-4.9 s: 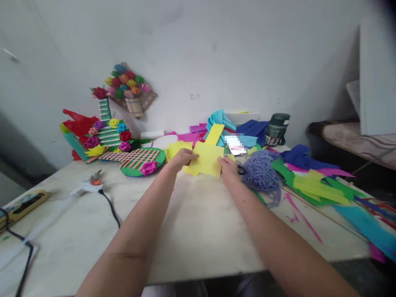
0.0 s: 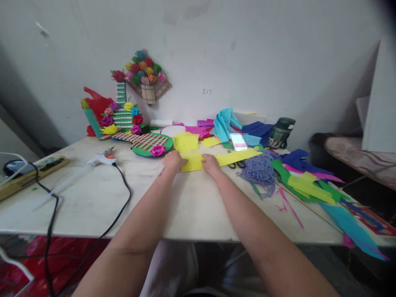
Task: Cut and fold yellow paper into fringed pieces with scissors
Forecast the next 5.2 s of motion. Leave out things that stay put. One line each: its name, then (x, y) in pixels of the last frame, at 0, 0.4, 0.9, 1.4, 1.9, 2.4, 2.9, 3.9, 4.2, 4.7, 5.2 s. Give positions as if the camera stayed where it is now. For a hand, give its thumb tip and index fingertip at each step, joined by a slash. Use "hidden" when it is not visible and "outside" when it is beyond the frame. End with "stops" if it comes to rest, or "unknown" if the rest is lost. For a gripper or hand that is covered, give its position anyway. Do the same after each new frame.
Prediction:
left hand: (187, 162)/(179, 159) (188, 161)/(181, 160) (185, 158)/(181, 152) (188, 160)/(185, 152) (190, 162)/(187, 152) (190, 159)/(187, 150) (191, 160)/(189, 150) (192, 161)/(190, 153) (192, 162)/(190, 153) (191, 163)/(190, 153) (190, 163)/(189, 150)
right hand: (203, 161)/(201, 155) (205, 160)/(203, 154) (202, 161)/(203, 156) (206, 162)/(199, 158) (208, 163)/(201, 157) (212, 158)/(209, 156) (207, 160)/(209, 163) stops

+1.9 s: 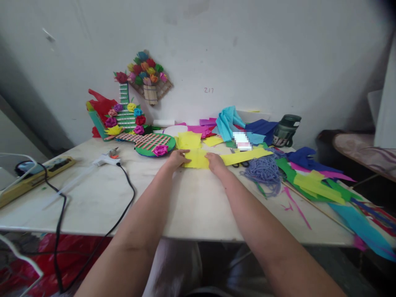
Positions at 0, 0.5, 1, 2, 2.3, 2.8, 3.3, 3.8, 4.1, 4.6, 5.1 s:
right hand: (211, 162)/(203, 157) (215, 156)/(211, 155) (210, 159)/(212, 162) (212, 160)/(213, 161) (213, 159)/(213, 161) (213, 160)/(213, 161) (212, 160)/(214, 161) (213, 157)/(212, 155) (197, 161)/(196, 156) (190, 170)/(192, 160) (192, 167)/(195, 159)

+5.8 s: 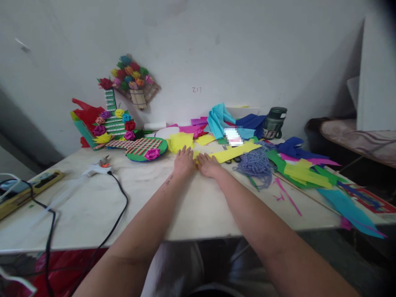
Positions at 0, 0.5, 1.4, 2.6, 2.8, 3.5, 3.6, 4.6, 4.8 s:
left hand: (195, 159)/(194, 153) (206, 166)/(202, 158) unknown
right hand: (197, 164)/(197, 156) (205, 165)/(203, 156) (209, 164)/(206, 152) (208, 165)/(206, 153) (207, 158)/(207, 151) (203, 153)/(199, 151) (204, 149)/(199, 145) (205, 151)/(205, 146) (205, 153)/(204, 148)

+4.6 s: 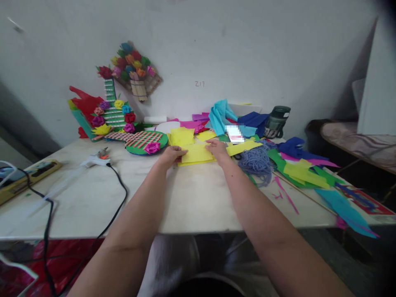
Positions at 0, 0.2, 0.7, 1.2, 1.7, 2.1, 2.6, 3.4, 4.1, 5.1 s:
left hand: (189, 152)/(181, 153) (187, 154)/(180, 156) (182, 157)/(179, 159) (182, 159)/(179, 158) (182, 159)/(179, 158) (183, 159)/(178, 158) (181, 158)/(178, 160) (180, 158)/(178, 161) (178, 156)/(178, 148) (199, 160)/(200, 154)
right hand: (206, 147)/(206, 142) (206, 149)/(204, 144) (203, 152)/(200, 146) (203, 153)/(201, 147) (204, 152)/(202, 149) (205, 156)/(203, 153) stops

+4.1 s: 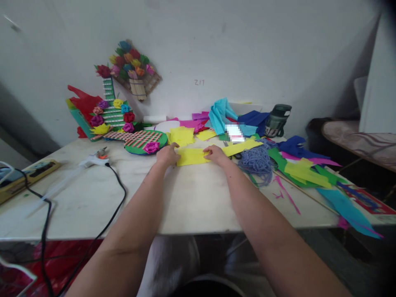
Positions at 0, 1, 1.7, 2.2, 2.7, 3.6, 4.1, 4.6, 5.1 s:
left hand: (178, 156)/(178, 147) (199, 159)/(200, 153) (199, 159)/(200, 152) (170, 140)/(173, 131) (197, 159)/(200, 152) (199, 160)/(201, 154) (184, 144)/(187, 137) unknown

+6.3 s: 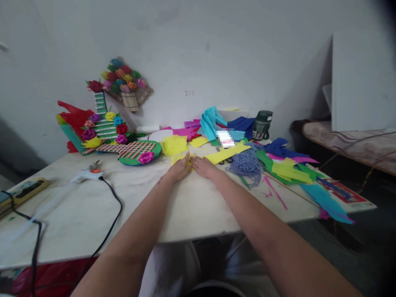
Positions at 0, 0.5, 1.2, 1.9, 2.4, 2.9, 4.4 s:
black-handled scissors: (225, 160) (225, 160) hidden hidden (230, 164) (211, 149) (197, 156)
left hand: (191, 165)/(189, 154) (192, 166)/(191, 156) (193, 166)/(195, 160) (193, 166)/(195, 161) (193, 167)/(195, 160) (194, 166)/(193, 157) (183, 163)/(168, 163)
right hand: (192, 165)/(188, 160) (194, 165)/(191, 159) (223, 159)/(226, 156) (221, 159)/(224, 153) (228, 164)/(226, 161) (204, 145)/(205, 141) (196, 158)/(200, 152)

